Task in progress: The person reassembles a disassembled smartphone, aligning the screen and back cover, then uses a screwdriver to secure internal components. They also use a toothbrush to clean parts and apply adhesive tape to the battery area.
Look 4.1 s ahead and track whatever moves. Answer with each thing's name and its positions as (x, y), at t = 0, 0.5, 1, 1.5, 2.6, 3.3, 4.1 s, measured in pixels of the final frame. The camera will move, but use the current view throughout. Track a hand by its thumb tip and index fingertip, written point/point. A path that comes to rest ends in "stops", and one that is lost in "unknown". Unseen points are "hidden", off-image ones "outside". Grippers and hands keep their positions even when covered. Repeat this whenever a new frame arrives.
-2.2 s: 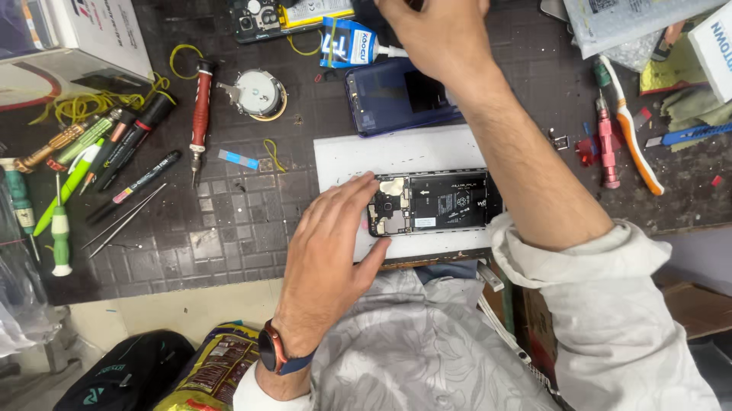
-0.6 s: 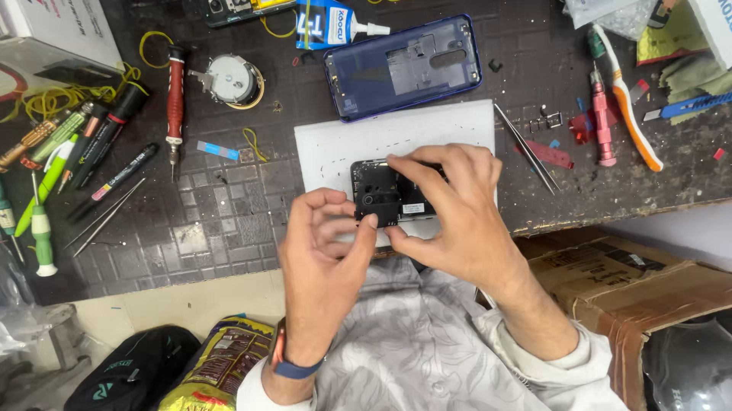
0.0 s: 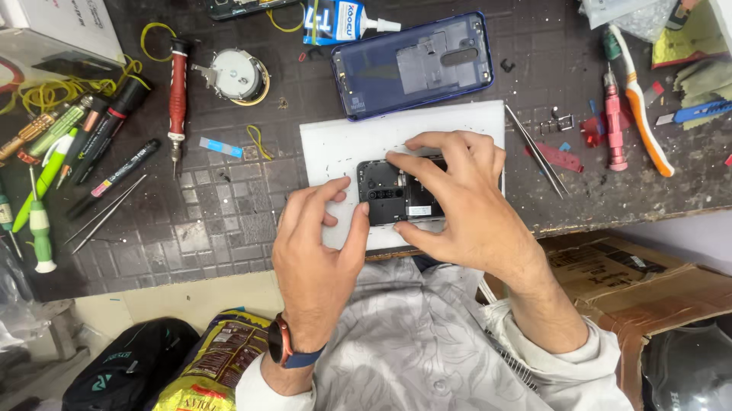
pink precision screwdriver: (613, 121) (613, 121) (613, 121) (613, 121) (656, 102) (366, 217) (322, 212)
left hand: (363, 211)/(345, 182) (363, 208)/(348, 182) (370, 209)/(361, 179) (376, 214)/(375, 176) (408, 225)/(395, 177) (399, 235)/(394, 181) (385, 233)/(387, 185)
right hand: (398, 231)/(392, 162) (398, 233)/(393, 166) (396, 228)/(394, 169) (398, 227)/(393, 172) (653, 150)/(666, 138) (375, 216)/(399, 190) (328, 217)/(337, 208)

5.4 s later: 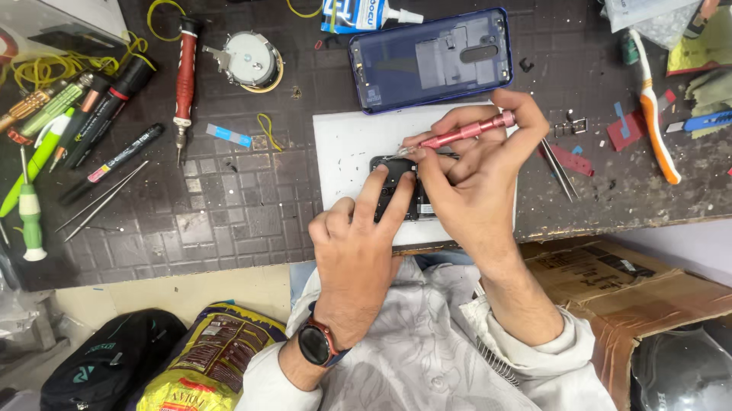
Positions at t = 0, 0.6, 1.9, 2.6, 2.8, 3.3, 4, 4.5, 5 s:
pink precision screwdriver: (457, 135) (461, 138) hidden hidden hidden hidden hidden (422, 164) (544, 251)
left hand: (389, 242)/(408, 178) (392, 239)/(409, 178) (387, 240)/(408, 177) (385, 235)/(406, 179) (380, 234)/(407, 178) (378, 230)/(406, 178) (382, 234)/(407, 180) (410, 258)/(393, 190) (308, 227)/(280, 216)
right hand: (429, 148)/(495, 105) (431, 152)/(492, 111) (404, 155)/(446, 129) (396, 163)/(443, 130) (404, 161)/(427, 121) (403, 154)/(449, 125) (406, 157)/(453, 128) (413, 176)/(410, 152) (505, 242)/(582, 245)

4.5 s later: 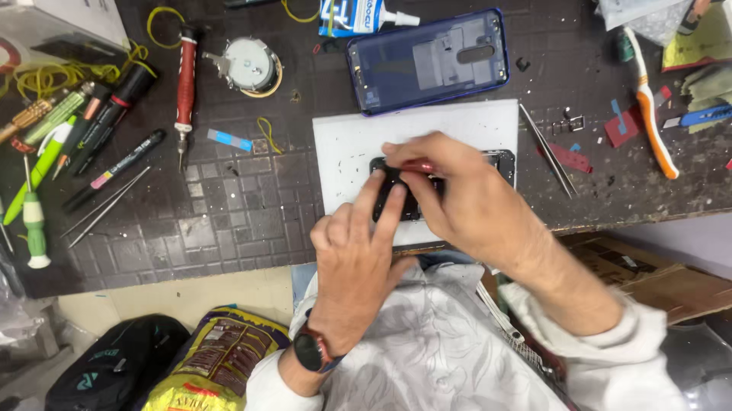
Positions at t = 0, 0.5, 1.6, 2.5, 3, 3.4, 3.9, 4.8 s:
pink precision screwdriver: (419, 167) (542, 250) (562, 308) (533, 345) (505, 258) (487, 239) (454, 242) (487, 204)
left hand: (410, 261)/(392, 194) (310, 231)/(283, 221) (426, 275)/(441, 287) (433, 267)/(445, 279) (391, 234)/(375, 207) (408, 218)/(373, 185) (406, 215)/(377, 194) (413, 223)/(402, 207)
right hand: (410, 179)/(407, 156) (502, 242)/(577, 244) (519, 297)/(660, 289) (474, 306)/(503, 289) (468, 248)/(579, 257) (452, 234)/(539, 223) (434, 239)/(487, 234) (458, 207)/(525, 166)

